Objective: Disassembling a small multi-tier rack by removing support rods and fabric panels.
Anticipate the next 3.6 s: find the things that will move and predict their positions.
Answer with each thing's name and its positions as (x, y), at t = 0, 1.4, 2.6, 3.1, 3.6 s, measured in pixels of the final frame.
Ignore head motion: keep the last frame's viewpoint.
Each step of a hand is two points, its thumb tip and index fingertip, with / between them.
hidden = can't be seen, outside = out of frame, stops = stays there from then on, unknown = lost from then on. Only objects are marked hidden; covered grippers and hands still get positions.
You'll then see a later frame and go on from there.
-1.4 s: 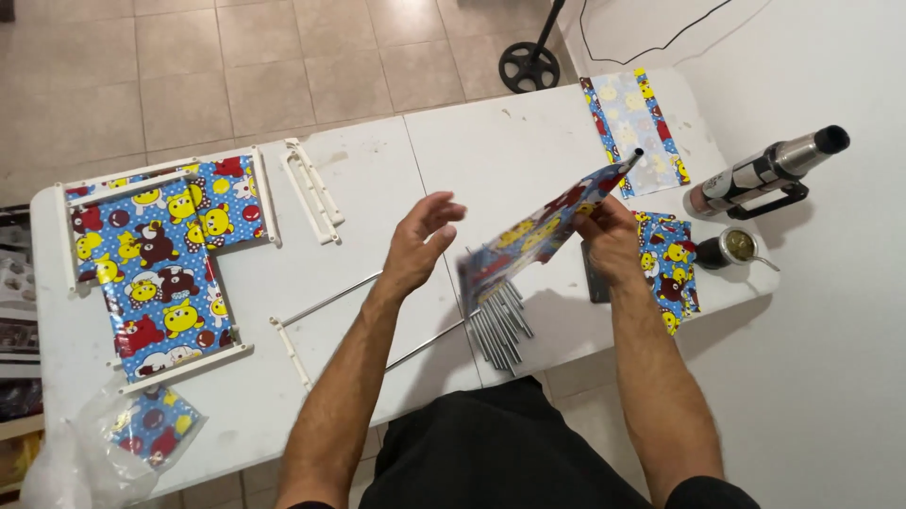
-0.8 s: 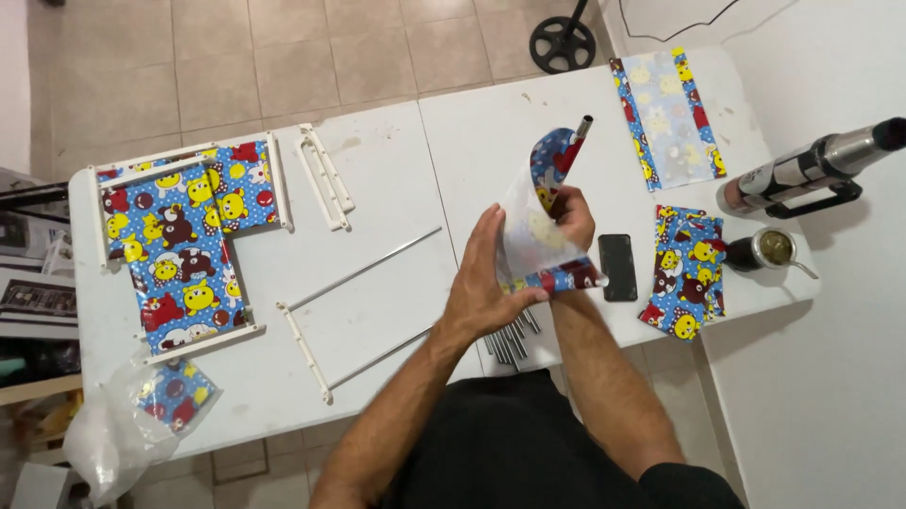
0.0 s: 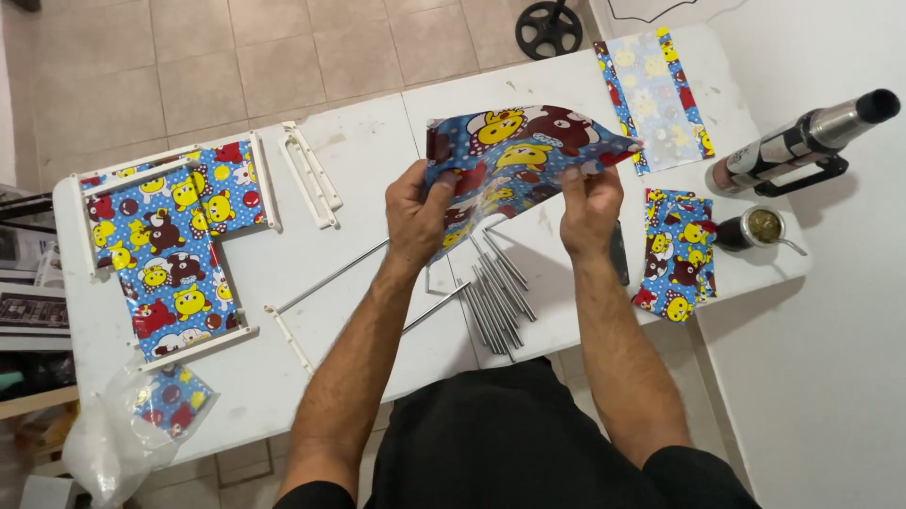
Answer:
cartoon-print fabric panel: (517, 158) (562, 62) (602, 133) (641, 83) (645, 109)
left hand: (454, 173)/(463, 173) (390, 102)/(405, 92) (417, 384)/(421, 369) unknown
right hand: (566, 165)/(570, 143) (679, 65)/(650, 78) (662, 162)/(660, 168) (681, 123)/(689, 132) (680, 143)/(681, 155)

